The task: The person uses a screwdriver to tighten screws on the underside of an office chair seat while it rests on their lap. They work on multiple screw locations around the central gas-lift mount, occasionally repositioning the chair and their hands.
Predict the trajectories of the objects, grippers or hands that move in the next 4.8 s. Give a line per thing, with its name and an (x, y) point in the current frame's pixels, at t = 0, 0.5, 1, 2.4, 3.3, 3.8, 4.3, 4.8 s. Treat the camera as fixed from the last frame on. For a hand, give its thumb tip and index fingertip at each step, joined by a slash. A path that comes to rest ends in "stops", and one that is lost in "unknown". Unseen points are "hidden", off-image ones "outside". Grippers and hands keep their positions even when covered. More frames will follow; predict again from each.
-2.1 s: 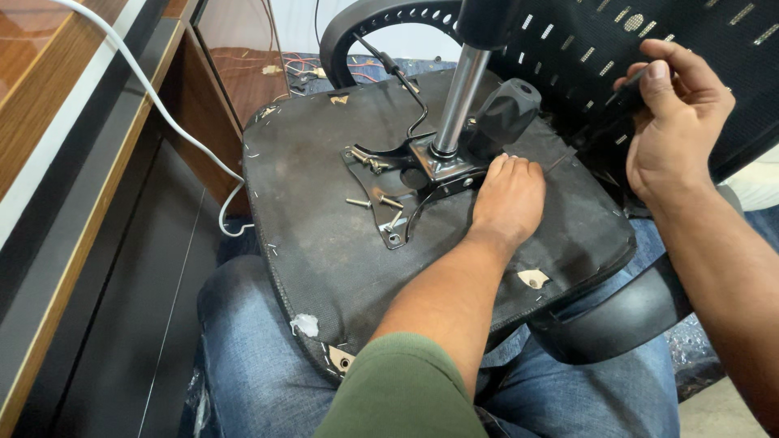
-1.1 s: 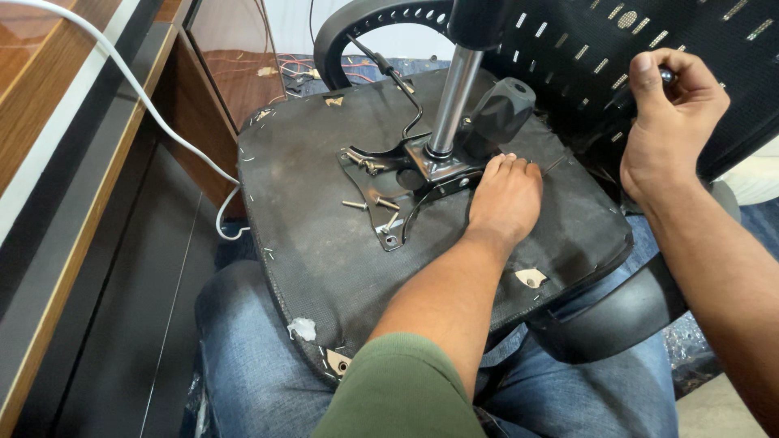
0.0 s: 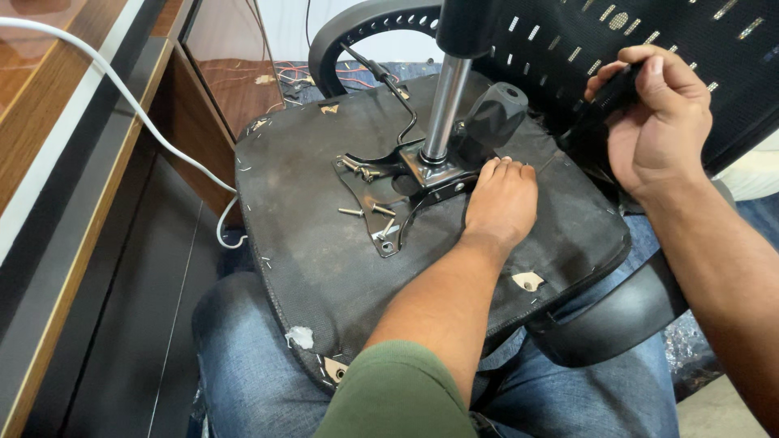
right hand: (651, 57)/(628, 58) (633, 63)/(630, 61) (644, 58)/(638, 64) (629, 60)/(630, 57) (625, 59)/(629, 54) (658, 52)/(635, 57) (635, 58)/(635, 55) (638, 54)/(634, 54)

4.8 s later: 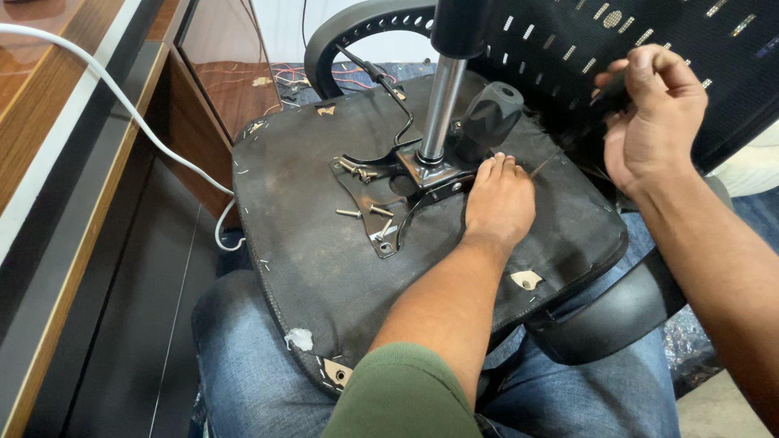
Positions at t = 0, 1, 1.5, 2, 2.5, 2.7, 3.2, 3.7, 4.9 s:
right hand: (637, 52)/(633, 53) (648, 51)/(631, 51) (623, 68)/(630, 65) (663, 46)/(638, 56) (658, 50)/(642, 48) (654, 46)/(634, 60) (647, 52)/(625, 53) (625, 58)/(631, 59) (642, 57)/(626, 48)

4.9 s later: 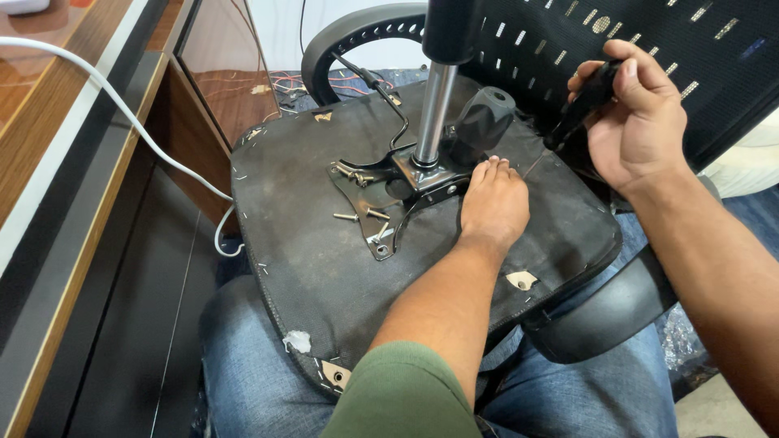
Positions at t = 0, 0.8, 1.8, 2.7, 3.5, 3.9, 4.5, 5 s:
black-handled screwdriver: (577, 113) (572, 118) (578, 116) (583, 119) (591, 129) (591, 127) (589, 122) (584, 114)
left hand: (513, 190)/(508, 168) (515, 188)/(509, 170) (512, 188)/(508, 168) (524, 199)/(527, 150) (520, 196)/(529, 176) (521, 196)/(529, 174) (530, 203)/(528, 175) (532, 206)/(528, 175)
right hand: (628, 62)/(612, 53) (631, 56)/(611, 62) (634, 52)/(618, 58) (666, 49)/(626, 69) (672, 51)/(645, 66) (653, 43)/(633, 93) (667, 45)/(624, 81) (643, 45)/(614, 62)

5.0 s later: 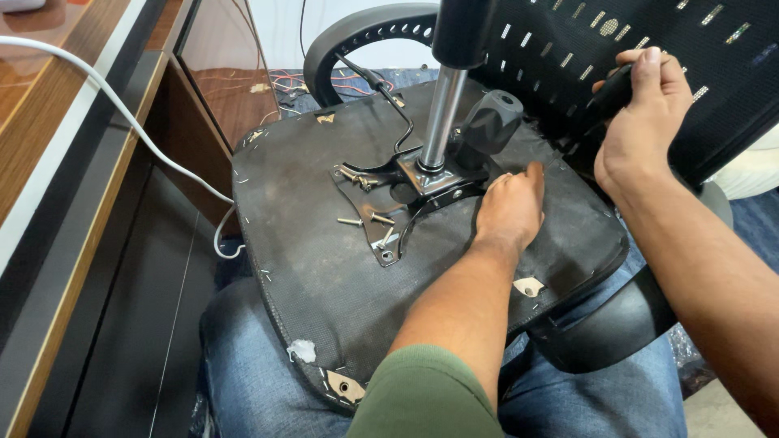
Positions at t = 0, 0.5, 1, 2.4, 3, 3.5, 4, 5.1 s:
right hand: (654, 50)/(623, 66) (673, 47)/(626, 65) (647, 50)/(636, 89) (645, 51)/(634, 85) (662, 53)/(627, 65) (662, 48)/(632, 72) (653, 49)/(633, 77) (617, 54)/(615, 63)

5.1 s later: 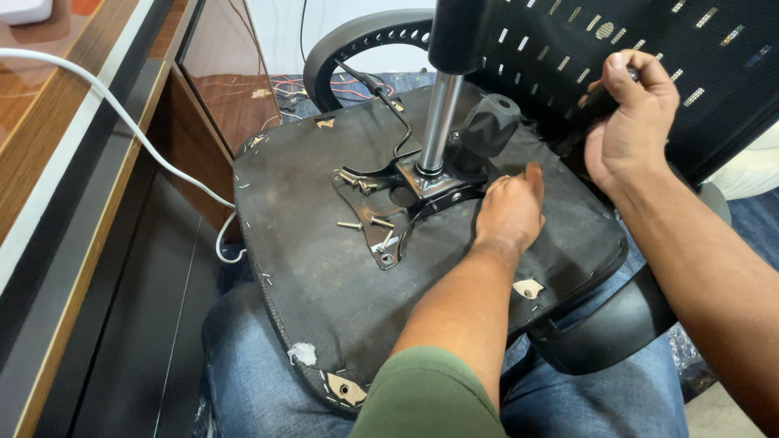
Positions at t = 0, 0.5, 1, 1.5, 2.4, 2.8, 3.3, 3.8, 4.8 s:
left hand: (537, 215)/(531, 179) (526, 207)/(527, 174) (526, 207)/(529, 181) (523, 204)/(528, 183) (527, 210)/(528, 181) (523, 206)/(528, 180) (520, 201)/(527, 176) stops
right hand: (613, 57)/(611, 65) (632, 55)/(610, 65) (643, 50)/(617, 64) (626, 48)/(613, 63) (648, 51)/(612, 64) (641, 48)/(612, 74) (624, 55)/(601, 56) (631, 49)/(616, 72) (642, 45)/(605, 62)

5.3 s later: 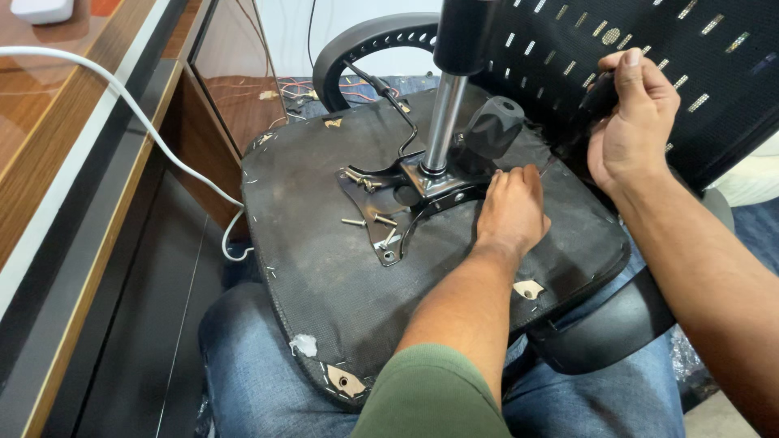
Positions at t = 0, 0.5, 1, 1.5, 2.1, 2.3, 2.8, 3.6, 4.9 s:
right hand: (634, 60)/(603, 79) (645, 45)/(608, 82) (636, 54)/(615, 74) (659, 48)/(625, 86) (646, 52)/(628, 88) (655, 40)/(619, 84) (653, 56)/(607, 76) (631, 54)/(609, 76) (656, 57)/(623, 74)

